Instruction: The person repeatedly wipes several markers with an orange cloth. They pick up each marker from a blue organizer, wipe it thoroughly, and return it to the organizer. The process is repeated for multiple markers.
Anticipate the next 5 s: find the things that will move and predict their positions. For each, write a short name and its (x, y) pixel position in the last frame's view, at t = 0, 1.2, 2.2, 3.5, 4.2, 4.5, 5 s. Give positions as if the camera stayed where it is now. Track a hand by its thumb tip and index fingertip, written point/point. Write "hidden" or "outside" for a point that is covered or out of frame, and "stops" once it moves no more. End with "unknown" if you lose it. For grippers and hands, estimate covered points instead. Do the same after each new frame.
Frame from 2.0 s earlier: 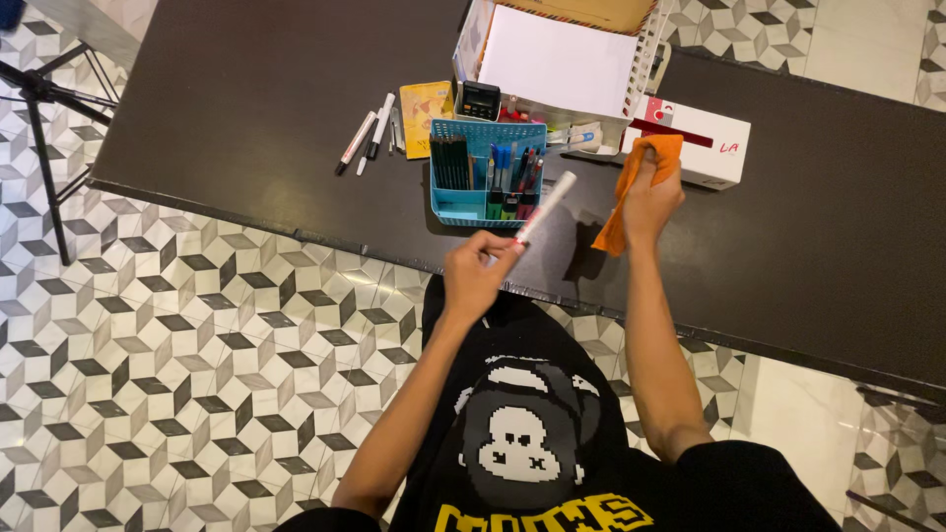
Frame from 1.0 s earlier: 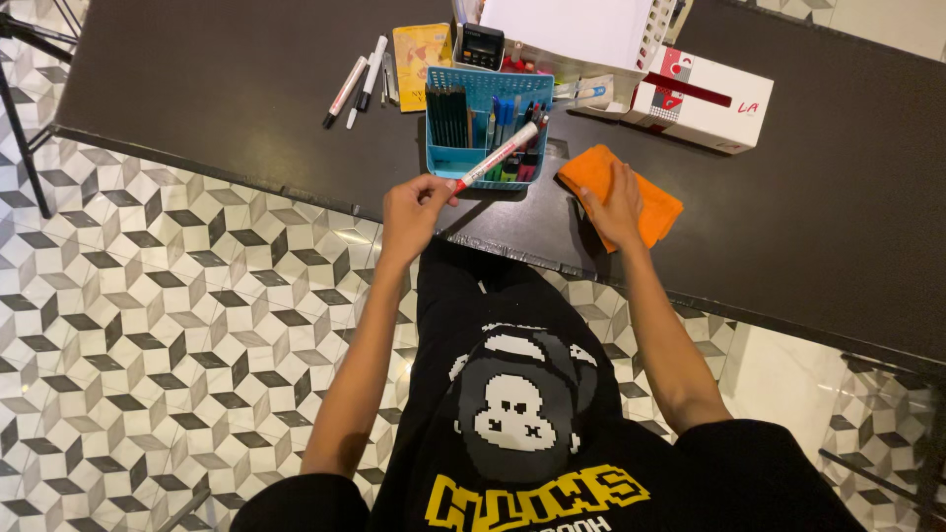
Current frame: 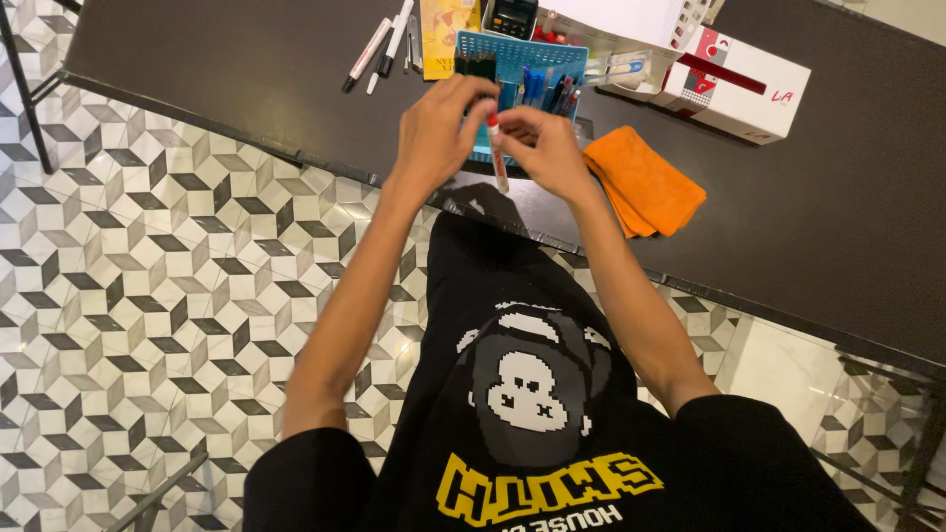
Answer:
white marker with red cap: (497, 152) (459, 126) (454, 121) (454, 118) (453, 118) (451, 118) (440, 126)
left hand: (489, 103)/(491, 92) (451, 148)/(444, 126) (452, 147)/(444, 128) (454, 146)/(445, 128) (454, 146)/(446, 128) (450, 145)/(445, 130) (409, 158)/(406, 146)
right hand: (496, 139)/(495, 125) (458, 121)/(462, 114) (453, 114)/(466, 106) (456, 112)/(459, 108) (454, 111)/(459, 108) (460, 115)/(463, 94) (459, 143)/(457, 126)

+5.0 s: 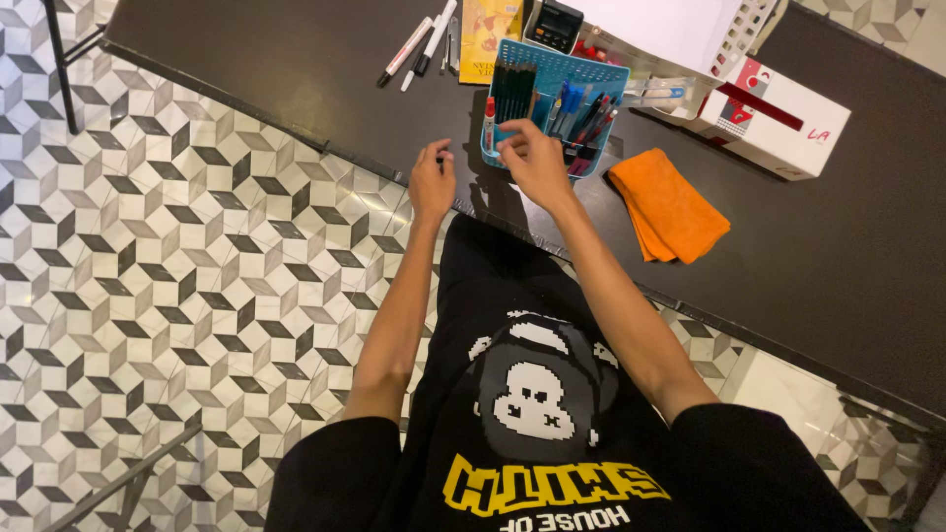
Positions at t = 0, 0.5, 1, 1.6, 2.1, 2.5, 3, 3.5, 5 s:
white marker with black cap: (404, 52) (404, 52) (404, 52) (383, 77) (374, 137) (451, 160) (555, 143) (579, 155) (712, 139)
orange cloth: (668, 207) (668, 207) (668, 207) (668, 207) (668, 207) (668, 207) (668, 207) (674, 214) (755, 165)
left hand: (448, 155)/(447, 143) (404, 130)/(391, 111) (378, 98)/(358, 77) (376, 115)/(364, 115) (344, 125)/(336, 124) (405, 120)/(404, 110) (553, 147)/(552, 133) (567, 166)/(576, 145) (663, 154)/(658, 159)
right hand: (505, 147)/(504, 129) (503, 166)/(497, 148) (498, 174)/(496, 159) (490, 181)/(485, 166) (494, 191)/(490, 177) (504, 196)/(507, 168) (578, 178)/(575, 162) (652, 210)/(685, 179) (796, 214)/(755, 153)

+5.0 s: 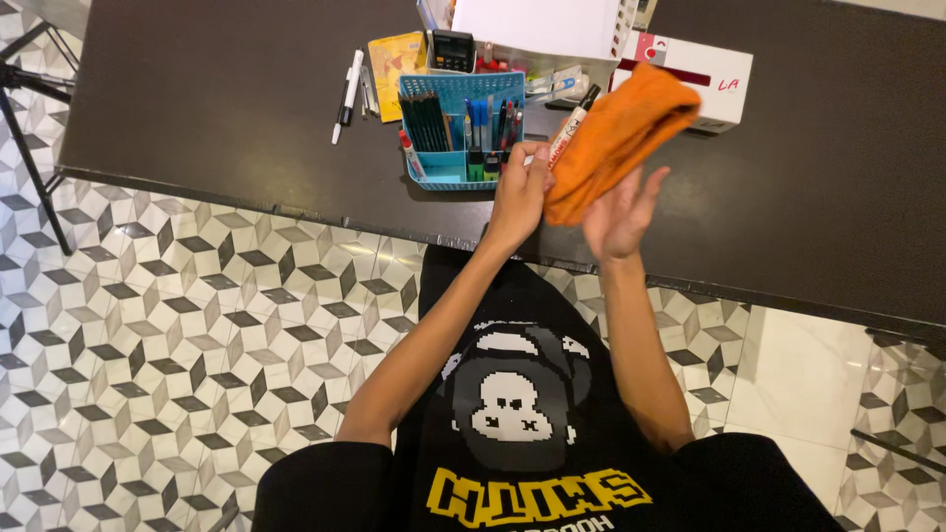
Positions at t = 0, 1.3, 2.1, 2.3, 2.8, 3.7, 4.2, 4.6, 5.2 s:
white marker with black cap: (566, 130) (582, 126) (582, 146) (583, 151) (583, 164) (559, 103) (568, 136) (575, 161) (594, 155)
orange cloth: (621, 140) (585, 153) (569, 135) (568, 136) (593, 126) (565, 124) (557, 117) (577, 119) (614, 107)
left hand: (542, 153)/(546, 157) (557, 144)/(555, 153) (563, 177)/(555, 145) (564, 174)/(551, 155) (578, 178)/(568, 162) (542, 144)/(537, 135) (564, 160)/(555, 138) (576, 168)/(568, 157) (578, 183)/(576, 165)
right hand: (667, 176)/(622, 129) (618, 160)/(589, 130) (598, 133)/(580, 122) (595, 122)/(580, 118) (624, 103)/(601, 107) (599, 110)/(567, 104) (592, 104)/(567, 99) (608, 94)/(584, 99) (645, 80)/(625, 83)

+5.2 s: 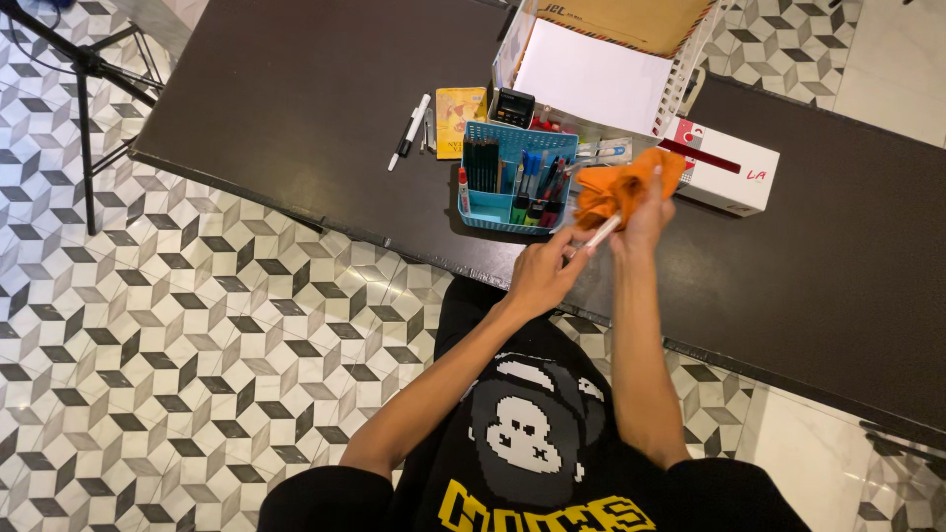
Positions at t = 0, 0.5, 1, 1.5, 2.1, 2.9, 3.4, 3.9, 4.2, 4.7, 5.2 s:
white marker with black cap: (606, 229) (576, 222) (574, 169) (578, 195) (583, 225) (550, 195) (590, 157) (586, 201) (584, 227) (583, 227) (570, 227)
orange cloth: (628, 188) (650, 188) (590, 188) (568, 188) (599, 182) (630, 183) (566, 186) (583, 183) (599, 183) (604, 183) (614, 185)
left hand: (588, 251)/(589, 235) (547, 236)/(556, 226) (550, 200)/(551, 188) (561, 224)/(554, 207) (572, 241)/(571, 228) (525, 225)/(529, 213) (561, 213)/(556, 195) (577, 226)/(570, 218) (579, 238)/(575, 228) (572, 247)/(568, 235) (543, 245)/(549, 235)
right hand: (660, 170)/(642, 169) (688, 172)/(668, 160) (627, 173)/(603, 160) (590, 172)/(577, 168) (632, 162)/(617, 156) (665, 165)/(645, 163) (600, 177)/(577, 173) (619, 173)/(597, 168) (635, 168)/(616, 161) (638, 165)/(624, 158) (655, 166)/(636, 161)

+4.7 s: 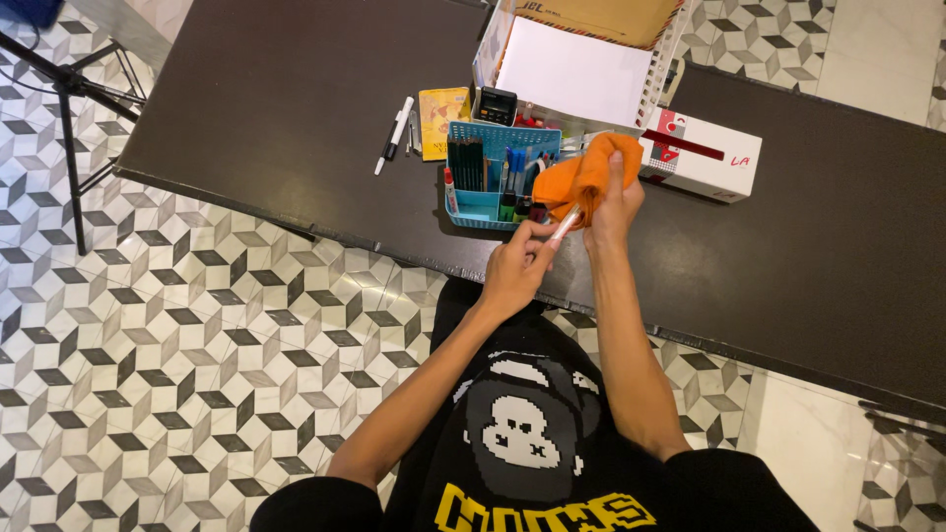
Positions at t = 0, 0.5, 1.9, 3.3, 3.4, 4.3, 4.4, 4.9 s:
white marker with black cap: (568, 222) (555, 223) (566, 220) (519, 234) (524, 228) (592, 151) (595, 150) (595, 160)
orange cloth: (587, 177) (596, 179) (578, 179) (554, 209) (541, 220) (545, 176) (545, 176) (552, 191)
left hand: (557, 243)/(553, 231) (529, 242)/(534, 232) (564, 228)/(559, 222) (510, 181)/(507, 203) (516, 174)/(509, 197) (534, 208)/(523, 194) (536, 211)/(526, 195) (533, 230)/(530, 217)
right hand: (619, 157)/(605, 151) (635, 158)/(617, 154) (613, 160)/(593, 155) (576, 187)/(556, 185) (557, 200)/(541, 194) (571, 170)/(561, 154) (576, 170)/(560, 157) (585, 175)/(565, 169)

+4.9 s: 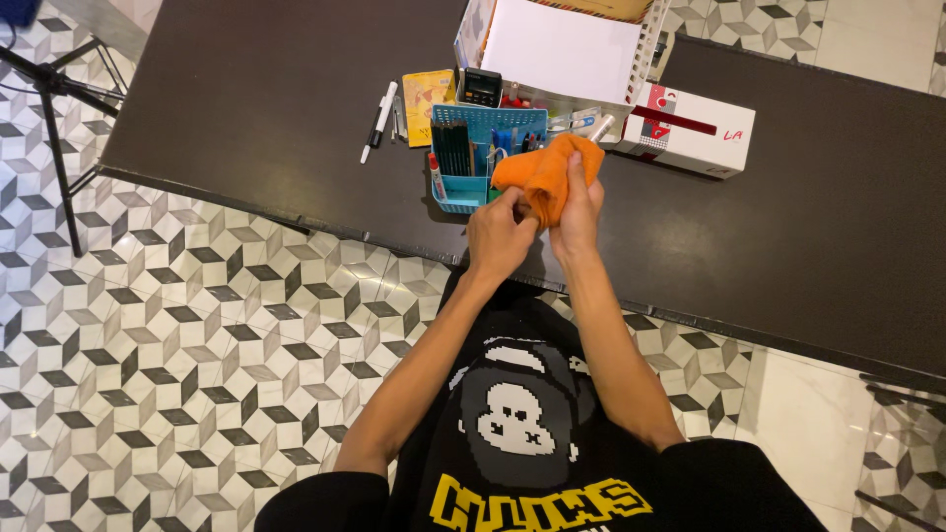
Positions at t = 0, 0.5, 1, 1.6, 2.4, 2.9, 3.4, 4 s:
white marker with black cap: (590, 140) (551, 212) (562, 202) (556, 201) (519, 146) (563, 130) (543, 212) (562, 209)
orange cloth: (547, 174) (565, 170) (583, 161) (585, 157) (558, 166) (521, 173) (551, 170) (581, 163)
left hand: (529, 215)/(525, 202) (551, 217)/(534, 218) (552, 226)/(536, 227) (539, 230)/(525, 228) (497, 192)/(493, 197) (523, 205)/(512, 190) (546, 221)/(533, 222) (550, 235)/(538, 229)
right hand: (580, 156)/(560, 151) (602, 144)/(581, 139) (625, 135)/(606, 130) (619, 123)/(599, 137) (602, 138)/(579, 140) (544, 153)/(533, 151) (585, 145)/(569, 145) (616, 135)/(601, 135)

